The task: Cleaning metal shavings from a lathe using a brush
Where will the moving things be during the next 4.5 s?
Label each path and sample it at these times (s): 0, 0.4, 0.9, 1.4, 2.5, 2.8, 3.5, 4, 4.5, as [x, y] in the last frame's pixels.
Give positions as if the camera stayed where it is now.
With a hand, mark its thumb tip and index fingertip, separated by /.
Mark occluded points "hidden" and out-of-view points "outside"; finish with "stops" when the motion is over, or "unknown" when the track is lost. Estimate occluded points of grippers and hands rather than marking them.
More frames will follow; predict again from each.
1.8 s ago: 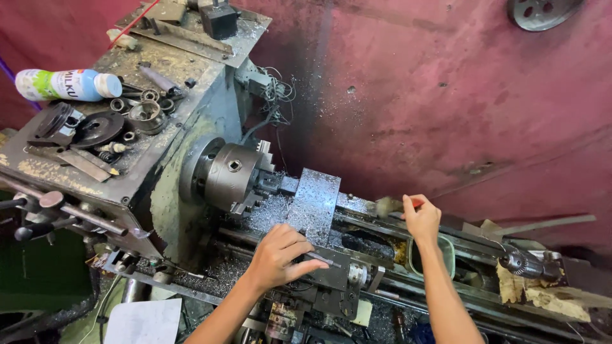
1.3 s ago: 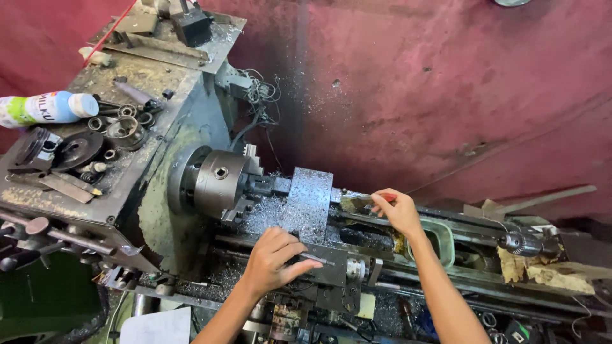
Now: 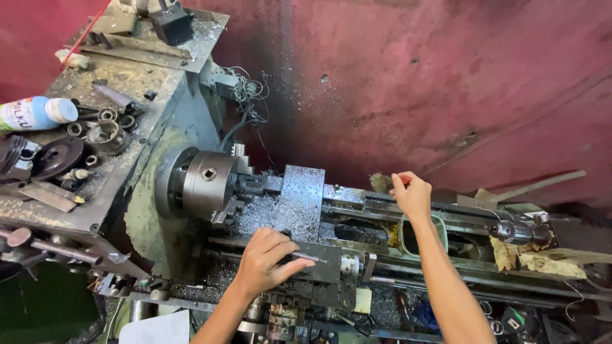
red-handled paintbrush: [390, 183] [359, 190] [360, 186] [366, 182] [385, 189] [361, 196] [374, 202] [347, 201] [353, 204]
right hand: [394, 175]/[393, 181] [366, 179]/[364, 187] [367, 176]/[365, 185] [374, 174]/[372, 181] [391, 185]/[390, 187] [365, 194]/[363, 195] [378, 204]/[377, 203] [351, 202]/[348, 201] [354, 202]/[356, 200]

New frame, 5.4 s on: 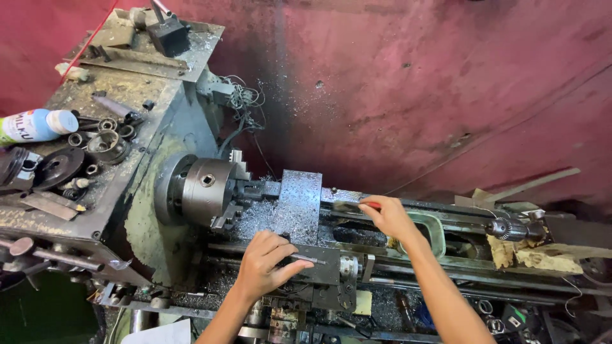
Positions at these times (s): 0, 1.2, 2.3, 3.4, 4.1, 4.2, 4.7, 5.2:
red-handled paintbrush: [356, 205] [350, 204] [382, 205] [392, 193] [394, 191] [389, 195] [378, 207] [353, 209]
right hand: [360, 206]/[360, 203] [353, 203]/[354, 201] [387, 206]/[387, 206] [396, 192]/[396, 193] [397, 189]/[398, 188] [394, 190]/[394, 194] [379, 205]/[384, 213] [354, 205]/[364, 217]

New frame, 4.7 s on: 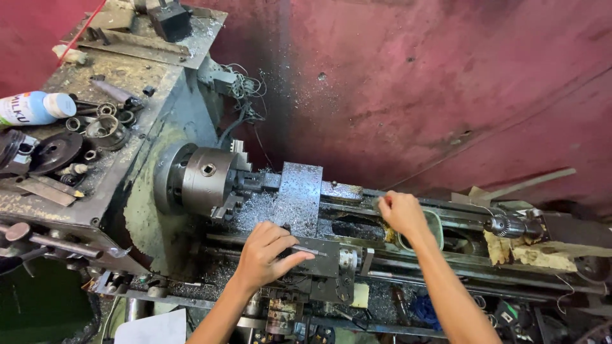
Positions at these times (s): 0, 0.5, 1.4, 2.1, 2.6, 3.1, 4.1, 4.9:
red-handled paintbrush: [379, 202] [354, 203] [343, 201] [346, 205] [337, 199] [371, 201] [384, 197] [387, 190]
right hand: [380, 199]/[385, 208] [355, 199]/[365, 211] [342, 200]/[343, 204] [347, 199]/[347, 204] [339, 199]/[340, 200] [374, 204]/[374, 201] [389, 194]/[389, 193] [393, 184]/[393, 189]

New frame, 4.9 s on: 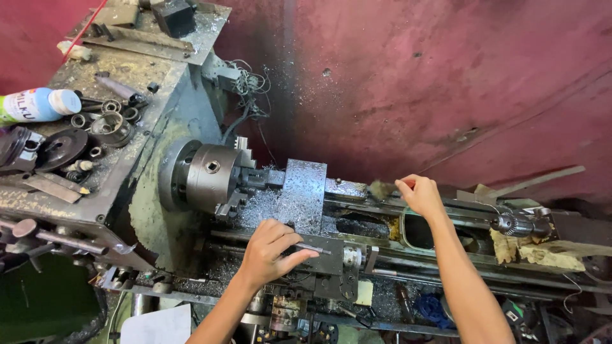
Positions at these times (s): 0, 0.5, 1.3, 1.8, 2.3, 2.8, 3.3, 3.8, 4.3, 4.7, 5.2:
red-handled paintbrush: [391, 187] [391, 194] [368, 183] [372, 185] [357, 218] [365, 236] [359, 250] [358, 252] [358, 254] [354, 230] [366, 233]
right hand: [398, 182]/[398, 187] [395, 188]/[397, 193] [374, 178]/[376, 180] [378, 181]/[376, 184] [366, 219]/[363, 219] [373, 240]/[371, 236] [363, 252]/[362, 248] [366, 244]/[365, 249] [365, 239]/[367, 251] [360, 223]/[360, 231] [370, 229]/[369, 231]

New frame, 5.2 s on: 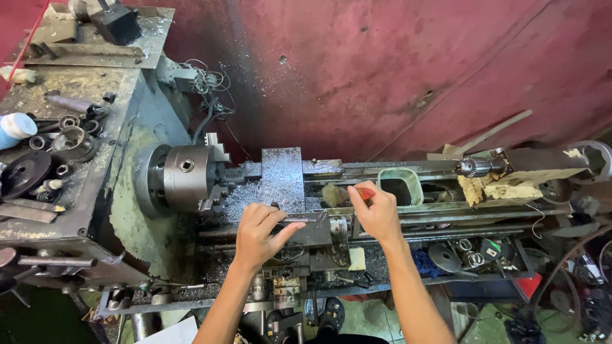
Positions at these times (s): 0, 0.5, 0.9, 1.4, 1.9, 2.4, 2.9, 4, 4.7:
red-handled paintbrush: [348, 195] [352, 194] [337, 204] [335, 208] [335, 208] [320, 208] [319, 210] [303, 182] [267, 181]
left hand: [300, 223]/[286, 221] [300, 224]/[286, 221] [299, 224]/[286, 221] [300, 223]/[287, 220] [300, 223]/[287, 220] [300, 221]/[287, 219] [300, 222]/[288, 219] [307, 232]/[304, 214] [302, 226]/[303, 213]
right hand: [350, 191]/[350, 193] [357, 191]/[356, 192] [346, 195]/[344, 199] [342, 197]/[341, 201] [341, 198]/[340, 203] [323, 202]/[319, 205] [322, 204]/[320, 206] [317, 171]/[314, 177] [267, 170]/[273, 179]

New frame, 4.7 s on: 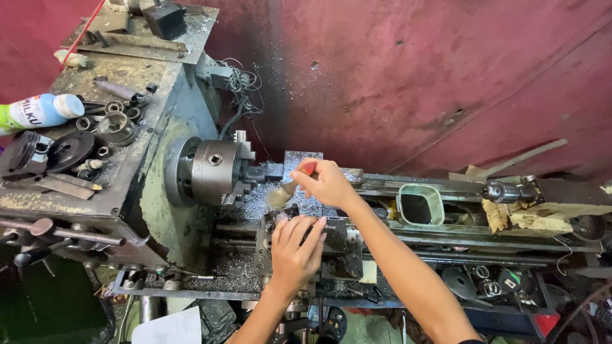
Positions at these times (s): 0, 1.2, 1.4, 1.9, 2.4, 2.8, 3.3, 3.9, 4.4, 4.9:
red-handled paintbrush: [292, 184] [302, 180] [306, 185] [307, 187] [314, 184] [332, 179] [339, 190] [336, 195] [336, 198] [340, 190]
left hand: [321, 233]/[324, 220] [325, 244]/[322, 222] [323, 244]/[321, 222] [327, 246]/[322, 223] [320, 242]/[323, 221] stops
right hand: [293, 173]/[298, 183] [309, 164]/[312, 176] [312, 169]/[315, 182] [314, 172]/[316, 186] [322, 171]/[325, 184] [339, 167]/[339, 178] [341, 182]/[342, 189] [339, 187]/[340, 198] [338, 192]/[338, 199] [344, 183]/[344, 189]

